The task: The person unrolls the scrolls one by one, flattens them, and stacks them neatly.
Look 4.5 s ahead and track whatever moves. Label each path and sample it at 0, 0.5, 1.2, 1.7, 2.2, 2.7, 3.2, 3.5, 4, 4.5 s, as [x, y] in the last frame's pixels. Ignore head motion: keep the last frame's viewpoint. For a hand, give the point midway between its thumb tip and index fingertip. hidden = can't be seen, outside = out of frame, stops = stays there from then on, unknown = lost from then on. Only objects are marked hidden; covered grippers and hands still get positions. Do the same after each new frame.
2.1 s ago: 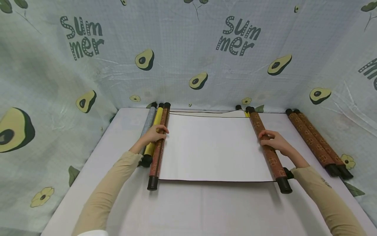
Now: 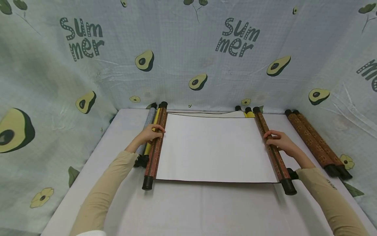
left hand: [161, 133] [161, 137] [159, 135] [158, 135] [160, 137] [157, 135] [157, 132] [152, 126] [153, 132] [157, 135]
right hand: [262, 139] [261, 142] [266, 140] [271, 140] [268, 142] [271, 141] [272, 138] [275, 137] [277, 139] [277, 142]

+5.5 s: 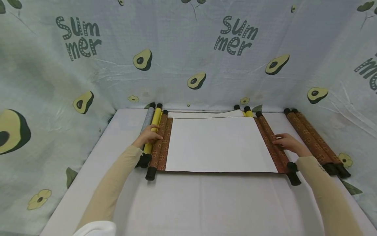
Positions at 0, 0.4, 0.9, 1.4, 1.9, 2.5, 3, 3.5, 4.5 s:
brown patterned scroll with black ends: [217, 144] [216, 144] [217, 145] [217, 145] [217, 145] [216, 145] [216, 142] [214, 137] [214, 135]
right hand: [271, 139] [270, 141] [270, 141] [272, 149] [277, 165] [282, 176] [281, 172] [277, 165] [275, 160]

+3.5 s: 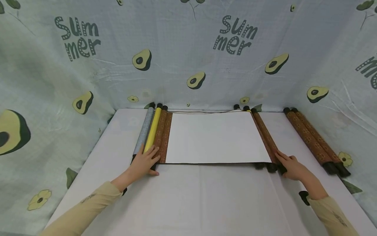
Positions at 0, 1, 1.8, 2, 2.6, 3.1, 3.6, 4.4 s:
left hand: [157, 165] [159, 160] [160, 161] [159, 161] [165, 163] [173, 161] stops
right hand: [277, 165] [275, 160] [277, 160] [283, 156] [315, 150] [324, 155] [324, 158] [316, 158]

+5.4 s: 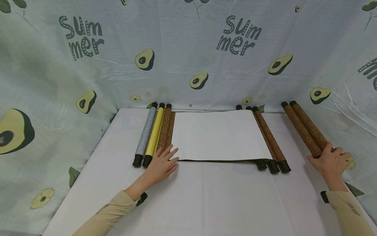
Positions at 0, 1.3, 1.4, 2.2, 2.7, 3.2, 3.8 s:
brown patterned scroll with black ends: [308, 132] [246, 128] [239, 130] [211, 136] [200, 140] [198, 145] [196, 146]
left hand: [176, 162] [191, 153] [193, 152] [195, 148] [196, 149] [190, 151] [185, 152]
right hand: [317, 153] [261, 145] [254, 145] [222, 149] [208, 156] [202, 159] [203, 160]

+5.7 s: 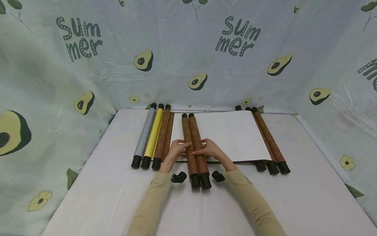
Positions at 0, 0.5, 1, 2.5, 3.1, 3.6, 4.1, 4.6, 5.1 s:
brown patterned scroll with black ends: [194, 148] [196, 147] [198, 150] [202, 151] stops
left hand: [186, 142] [187, 141] [191, 143] [193, 142] [191, 142] [189, 139] [193, 143] [195, 144] [193, 147]
right hand: [194, 146] [196, 146] [201, 142] [204, 143] [207, 143] [211, 137] [208, 140] [207, 143] [209, 145]

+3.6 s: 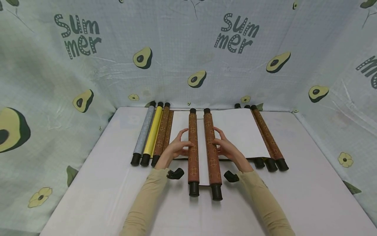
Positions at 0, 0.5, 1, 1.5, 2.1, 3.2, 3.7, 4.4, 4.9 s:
left hand: [188, 136] [192, 141] [194, 141] [192, 144] [190, 142] [190, 143] [190, 143] stops
right hand: [210, 134] [207, 137] [206, 140] [208, 142] [211, 141] [212, 144] [213, 144] [214, 143] [216, 141]

